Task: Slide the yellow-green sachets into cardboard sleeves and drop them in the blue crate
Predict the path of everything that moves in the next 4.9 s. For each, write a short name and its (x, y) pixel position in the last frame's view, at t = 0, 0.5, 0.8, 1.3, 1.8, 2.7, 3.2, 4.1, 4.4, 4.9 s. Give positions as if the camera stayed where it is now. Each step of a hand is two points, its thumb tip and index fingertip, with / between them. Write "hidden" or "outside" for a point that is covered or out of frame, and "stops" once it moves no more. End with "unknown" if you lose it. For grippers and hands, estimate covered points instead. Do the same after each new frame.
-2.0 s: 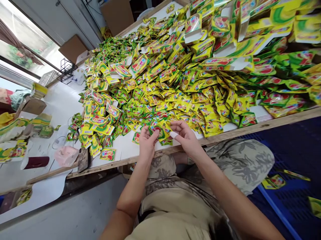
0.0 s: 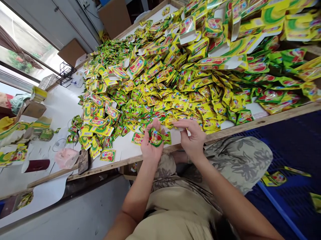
bunch of yellow-green sachets: (156, 137) (161, 134) (163, 134) (164, 136) (165, 133) (181, 133) (164, 152) (178, 125) (172, 127) (170, 128)
yellow-green cardboard sleeve: (138, 139) (138, 139) (138, 139) (138, 139) (138, 139) (144, 142) (151, 137) (166, 140) (165, 138) (164, 138)
left hand: (147, 130)/(152, 126) (150, 126)/(156, 124) (155, 129)/(160, 125) (161, 132)/(162, 127) (166, 133)/(161, 133) (146, 144)/(148, 135) (146, 141)/(154, 132) (176, 149)/(173, 148) (175, 149)/(171, 148) (175, 147)/(170, 144)
right hand: (180, 128)/(173, 127) (170, 130)/(170, 122) (167, 131)/(165, 129) (164, 134)/(166, 134) (169, 125)/(172, 132) (181, 123)/(183, 128) (158, 140)/(157, 136) (178, 117)/(180, 119) (168, 122)/(171, 123) (161, 126)/(162, 125)

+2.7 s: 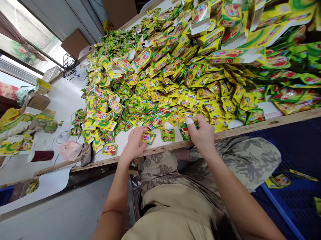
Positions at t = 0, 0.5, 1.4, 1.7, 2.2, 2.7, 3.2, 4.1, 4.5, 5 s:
bunch of yellow-green sachets: (186, 130) (167, 149) (186, 121) (177, 124) (175, 124) (172, 124) (172, 117) hidden hidden hidden
yellow-green cardboard sleeve: (147, 138) (155, 133) (170, 137) (170, 135) (168, 134) (170, 132) (170, 126) (169, 131) stops
left hand: (149, 140)/(152, 131) (149, 136)/(157, 127) (181, 146)/(177, 145) (180, 146)/(175, 144) (179, 144)/(174, 141) (179, 141)/(172, 138) (180, 135)/(175, 130) (180, 137)/(174, 136) (180, 138)/(172, 131) (180, 137)/(173, 130)
right hand: (187, 120)/(189, 125) (162, 136)/(161, 132) (187, 112)/(187, 115) (174, 118)/(177, 119) (166, 122)/(167, 121) (172, 124)/(176, 121) (180, 112)/(176, 114) (178, 122)/(168, 125) (175, 124)/(167, 125) (178, 126)/(169, 127)

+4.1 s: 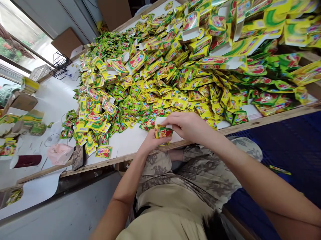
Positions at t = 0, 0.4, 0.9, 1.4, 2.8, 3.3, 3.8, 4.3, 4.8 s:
yellow-green cardboard sleeve: (164, 132) (163, 131) (164, 131) (166, 134) (159, 135) stops
left hand: (174, 138)/(168, 137) (173, 139)/(166, 132) (174, 138)/(167, 131) (175, 140)/(170, 134) (168, 138)/(162, 131) (148, 125)/(159, 125) (152, 127)/(148, 129) (154, 135)/(152, 132) (155, 129)/(154, 130)
right hand: (172, 124)/(162, 126) (169, 126)/(161, 126) (171, 128)/(163, 128) (175, 134)/(170, 132) (164, 132)/(156, 131) (159, 125)/(158, 123) (155, 126)/(156, 126) (159, 134)/(157, 132) (158, 129)/(158, 129)

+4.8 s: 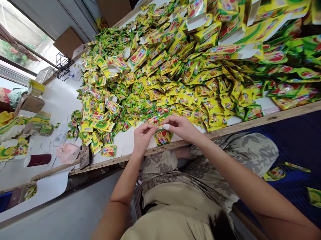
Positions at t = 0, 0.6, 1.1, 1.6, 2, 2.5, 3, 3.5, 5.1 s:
yellow-green cardboard sleeve: (162, 135) (163, 135) (164, 136) (163, 138) (162, 136) (157, 138) (161, 134) (162, 135) (159, 141)
left hand: (159, 127)/(158, 128) (158, 134)/(159, 128) (160, 131)/(161, 128) (162, 129)/(165, 126) (159, 137)/(163, 129) (162, 142)/(157, 130) (157, 139)/(156, 137) (147, 133)/(156, 133) (144, 129)/(153, 135)
right hand: (162, 127)/(162, 127) (164, 129)/(162, 129) (168, 130)/(159, 128) (165, 133)/(157, 122) (164, 137)/(159, 124) (164, 138)/(156, 134) (163, 138)/(160, 128) (163, 136)/(161, 131) (160, 143)/(159, 129)

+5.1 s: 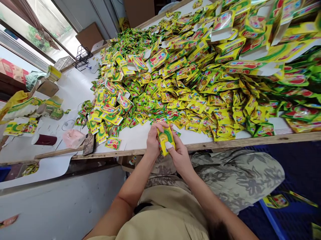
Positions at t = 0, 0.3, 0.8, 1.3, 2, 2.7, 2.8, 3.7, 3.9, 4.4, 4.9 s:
yellow-green cardboard sleeve: (166, 140) (166, 139) outside hidden hidden hidden hidden hidden hidden hidden hidden
bunch of yellow-green sachets: hidden hidden (173, 134) (173, 134) (165, 135) (159, 127) (170, 132) (170, 130) (170, 132) (172, 137) (170, 136)
left hand: (154, 125)/(161, 133) (152, 123)/(166, 126) (147, 120)/(148, 121) (155, 125)/(155, 124) (171, 135)/(165, 129) (163, 130)/(157, 128) (169, 136)/(171, 135) (174, 135)/(165, 120) (175, 135)/(162, 119) (178, 144)/(170, 122) (174, 138)/(169, 121)
right hand: (166, 142)/(166, 129) (167, 141)/(167, 129) outside outside (189, 123)/(188, 118) (190, 123)/(193, 119) (178, 133)/(182, 131) (177, 133)/(178, 134) (179, 133)/(177, 132) (177, 138)/(176, 139) (174, 140)/(176, 138)

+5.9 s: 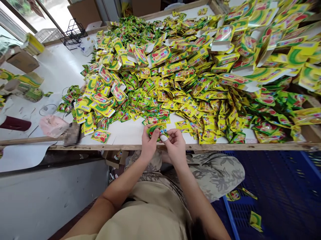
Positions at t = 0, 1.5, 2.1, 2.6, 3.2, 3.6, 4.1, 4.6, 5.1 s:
bunch of yellow-green sachets: (158, 131) (173, 128) (171, 127) (168, 125) (162, 124) (157, 122) hidden hidden hidden
yellow-green cardboard sleeve: (101, 136) (155, 136) (158, 132) (160, 133) (158, 130) (156, 128) (156, 132) stops
left hand: (158, 129)/(155, 127) (159, 143)/(157, 128) (163, 138)/(157, 126) (166, 138)/(159, 126) (166, 139)/(164, 132) (165, 134)/(163, 129) (166, 136)/(162, 131) stops
right hand: (162, 135)/(168, 134) (174, 123)/(177, 131) (168, 126)/(173, 129) (164, 122)/(170, 125) (163, 123)/(160, 123) (164, 121)/(158, 121) (163, 127)/(156, 129) (164, 129)/(159, 131) (161, 134)/(161, 136)

